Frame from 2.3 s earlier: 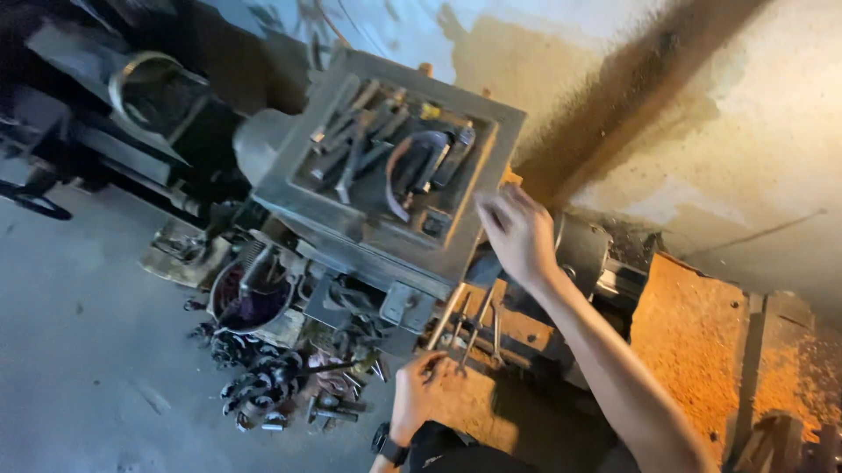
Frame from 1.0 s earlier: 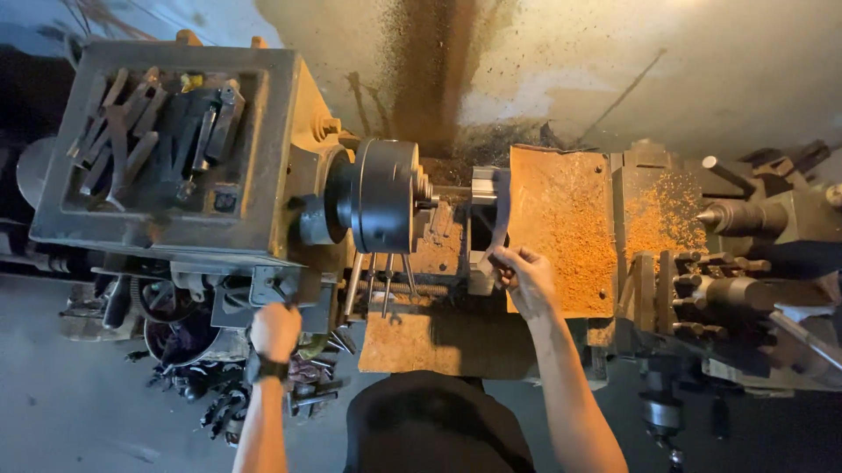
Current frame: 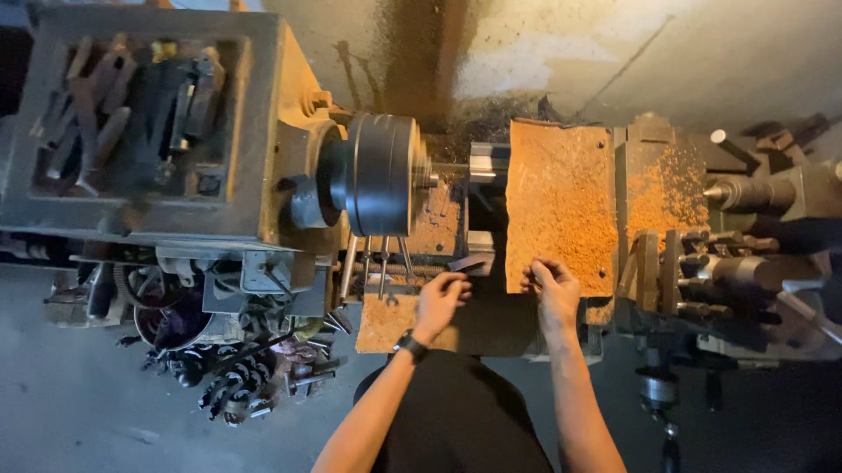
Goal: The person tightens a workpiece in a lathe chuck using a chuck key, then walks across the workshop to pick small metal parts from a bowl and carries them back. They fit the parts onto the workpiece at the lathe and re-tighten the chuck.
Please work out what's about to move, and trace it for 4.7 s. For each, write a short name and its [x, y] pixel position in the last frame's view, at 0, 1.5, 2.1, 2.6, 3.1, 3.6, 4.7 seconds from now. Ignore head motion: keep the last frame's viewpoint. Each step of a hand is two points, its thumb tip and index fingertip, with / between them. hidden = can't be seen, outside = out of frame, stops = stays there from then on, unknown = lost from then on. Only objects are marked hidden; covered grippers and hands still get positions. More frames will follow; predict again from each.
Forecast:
brown sandpaper strip: [467, 264] [475, 269] [450, 194] [437, 182] stops
left hand: [459, 282]/[464, 276] [461, 311]/[454, 290] [458, 221]/[464, 218] [444, 195]/[450, 187] stops
right hand: [535, 263]/[533, 262] [480, 270]/[477, 270] [465, 190]/[472, 178] [438, 188]/[449, 161] [435, 184]/[435, 162] stops

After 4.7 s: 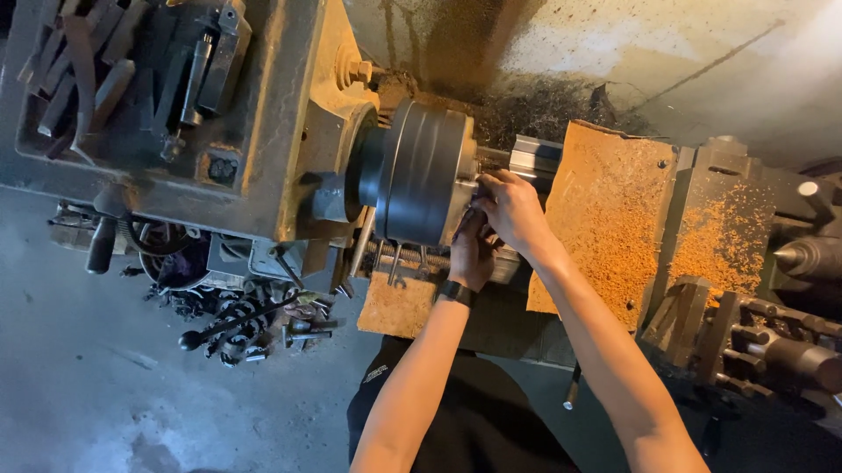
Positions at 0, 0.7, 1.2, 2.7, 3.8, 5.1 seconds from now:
brown sandpaper strip: [479, 194] [477, 194] [477, 194] [455, 318] [90, 53] [119, 79]
T-handle chuck key: [395, 264] [395, 264] [395, 264] [395, 264] [395, 264] [357, 324]
left hand: [477, 212]/[485, 206] [477, 214]/[482, 207] [478, 214]/[482, 209] [319, 301]/[315, 305] [103, 70]/[103, 78] [365, 333]/[352, 325]
right hand: [480, 200]/[482, 172] [483, 198]/[481, 176] [483, 199]/[487, 196] [502, 336]/[503, 315] [437, 334]/[429, 307] [467, 322]/[460, 325]

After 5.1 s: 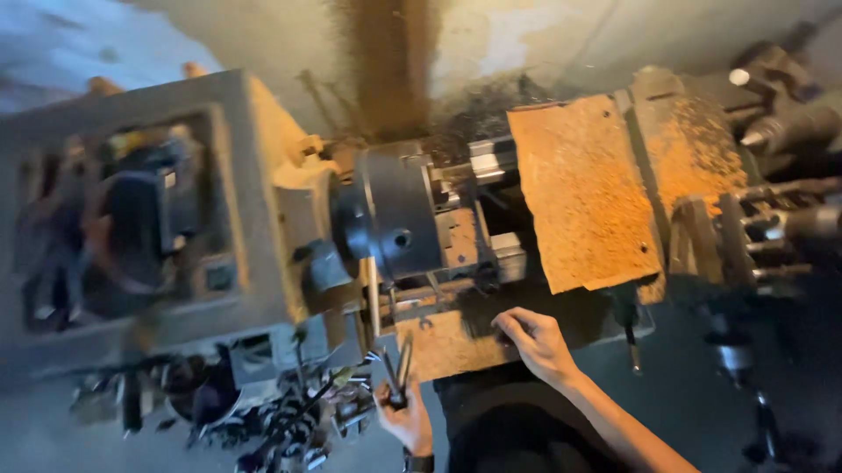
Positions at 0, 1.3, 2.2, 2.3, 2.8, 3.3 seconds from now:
T-handle chuck key: [400, 374] [384, 219] [463, 385] [455, 371] [396, 276] hidden
small cylindrical metal workpiece: [447, 197] hidden [528, 204] [558, 259] [561, 316] [513, 368]
left hand: [411, 381]/[396, 379] [421, 262]/[382, 251] [456, 409]/[448, 393] [450, 389]/[445, 377] [420, 276]/[412, 274] [505, 326]/[518, 346]
right hand: [500, 326]/[495, 332] [577, 102]/[566, 92] [533, 201]/[520, 200] [548, 235]/[544, 238] [560, 318]/[552, 311] [787, 180]/[799, 172]

